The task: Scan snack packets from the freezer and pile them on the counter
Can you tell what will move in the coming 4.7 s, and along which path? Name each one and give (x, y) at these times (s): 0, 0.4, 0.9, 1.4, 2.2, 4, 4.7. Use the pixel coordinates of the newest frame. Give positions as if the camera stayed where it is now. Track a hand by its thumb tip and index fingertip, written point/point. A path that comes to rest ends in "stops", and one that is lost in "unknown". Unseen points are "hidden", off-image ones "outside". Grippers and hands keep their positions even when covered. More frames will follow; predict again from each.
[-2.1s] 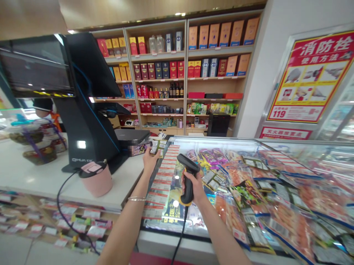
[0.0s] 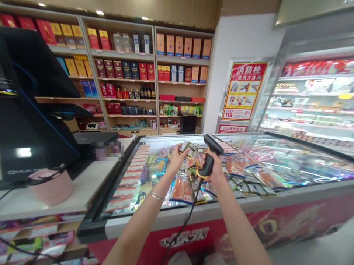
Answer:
black and yellow barcode scanner: (210, 155) (225, 171) (219, 169) (214, 166) (198, 163) (144, 184) (140, 192)
small dark-and-gold snack packet: (186, 147) (203, 161) (203, 161) hidden hidden hidden hidden
orange snack packet with blue edges: hidden hidden hidden (193, 160) (171, 149) (98, 176) (96, 179)
left hand: (188, 149)/(184, 144) (203, 168)/(200, 158) (198, 162)/(197, 155) (194, 165)/(188, 156) (170, 152)/(163, 144) (97, 174)/(87, 169) (94, 182)/(92, 177)
right hand: (207, 151)/(207, 154) (224, 164)/(222, 167) unknown

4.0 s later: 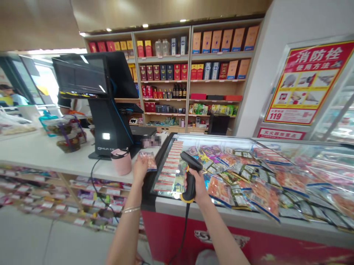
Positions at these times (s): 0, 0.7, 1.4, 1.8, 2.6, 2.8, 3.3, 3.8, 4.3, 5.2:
black and yellow barcode scanner: (191, 174) (182, 181) (226, 191) (258, 199) (253, 185) (248, 181) (248, 181) (248, 182) (243, 178) (242, 177)
small dark-and-gold snack packet: hidden hidden hidden (208, 160) (215, 156) (209, 152) (205, 152) stops
left hand: (147, 158)/(140, 153) (145, 164)/(143, 160) (215, 162)/(217, 154) (214, 165)/(207, 158) (219, 161)/(214, 154) (212, 157)/(207, 151) (208, 155)/(204, 150) stops
right hand: (188, 168)/(187, 171) (179, 175)/(178, 178) unknown

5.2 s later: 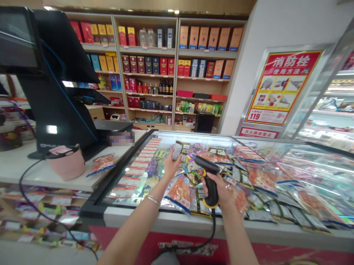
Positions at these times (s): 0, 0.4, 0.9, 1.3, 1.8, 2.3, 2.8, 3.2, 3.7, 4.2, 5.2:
small dark-and-gold snack packet: (178, 151) (180, 154) (181, 152) (180, 153) (180, 152) (181, 153) (188, 153) (189, 154) (190, 156) (192, 159) (181, 152)
left hand: (180, 154)/(176, 150) (182, 157)/(179, 152) (183, 157)/(179, 151) (182, 158)/(178, 152) (182, 157)/(178, 151) (183, 158)/(180, 152) (189, 160)/(185, 153) (190, 161)/(185, 153) (190, 162)/(186, 154) (191, 162)/(185, 155) (182, 157)/(178, 151)
right hand: (205, 173)/(202, 175) (207, 173)/(205, 176) (208, 174)/(206, 175) (209, 173)/(206, 175) (210, 172)/(206, 173) (209, 173)/(206, 175) (212, 173)/(209, 175) (212, 173)/(209, 176) (213, 173)/(208, 175) (211, 171)/(206, 174) (210, 173)/(205, 176)

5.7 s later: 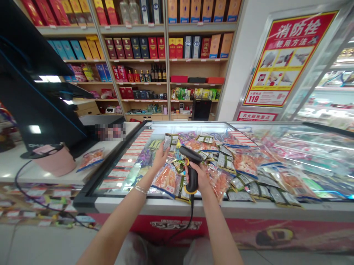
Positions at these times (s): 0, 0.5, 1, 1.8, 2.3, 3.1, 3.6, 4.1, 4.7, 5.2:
black and yellow barcode scanner: (192, 166) (192, 166) (193, 166) (192, 167) (194, 170) (184, 174) (184, 173) (181, 173) (179, 171) (188, 177)
small dark-and-gold snack packet: (169, 143) (170, 142) (171, 143) (164, 141) (148, 149) (126, 177) (129, 174) (130, 173) (132, 163) (131, 165)
left hand: (169, 147)/(166, 141) (170, 147)/(168, 142) (171, 148)/(169, 142) (162, 145)/(161, 141) (147, 151)/(146, 149) (123, 175)/(127, 170) (124, 177)/(128, 173) (124, 179)/(129, 173) (124, 180)/(130, 174) (133, 176)/(137, 171)
right hand: (189, 162)/(187, 165) (189, 162)/(188, 165) (190, 162)/(188, 164) (189, 164)/(187, 167) (194, 167)/(189, 165) (187, 174)/(183, 171) (189, 175)/(183, 171) (186, 178)/(179, 171) (182, 176)/(178, 171) (187, 173)/(185, 172)

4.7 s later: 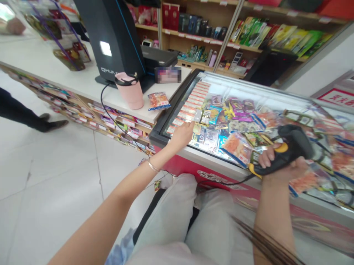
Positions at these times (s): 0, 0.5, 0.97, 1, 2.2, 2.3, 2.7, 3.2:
black and yellow barcode scanner: (287, 149) (295, 159) (300, 170) (301, 170) (272, 115) (271, 115) (272, 115) (268, 118)
orange snack packet with blue edges: (238, 149) (238, 149) hidden hidden (227, 91) (227, 91) (227, 91) (218, 114)
left hand: (189, 130)/(193, 127) (203, 131)/(203, 127) unknown
right hand: (302, 159)/(277, 147) (303, 156)/(286, 151) (305, 164)/(290, 160) (305, 163)/(291, 159) (268, 110)/(259, 117) (267, 111)/(259, 118) (268, 111)/(260, 119) (270, 111)/(260, 116)

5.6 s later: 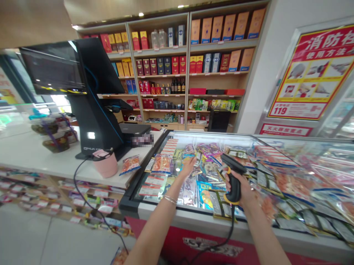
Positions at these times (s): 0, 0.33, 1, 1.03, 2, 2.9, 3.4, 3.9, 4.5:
black and yellow barcode scanner: (234, 176) (214, 161) (200, 166) (199, 166) (199, 167) (199, 166) (199, 167) (200, 167) (195, 162)
small dark-and-gold snack packet: hidden (184, 151) (174, 148) (174, 148) (174, 148) (172, 149) (172, 149) (167, 146) (161, 142)
right hand: (230, 171)/(227, 171) (210, 157)/(208, 159) (194, 164)/(196, 168) (194, 164)/(196, 168) (193, 166)/(196, 171) (193, 165)/(197, 172) (194, 166)/(197, 171) (194, 165)/(197, 170) (190, 160)/(190, 162)

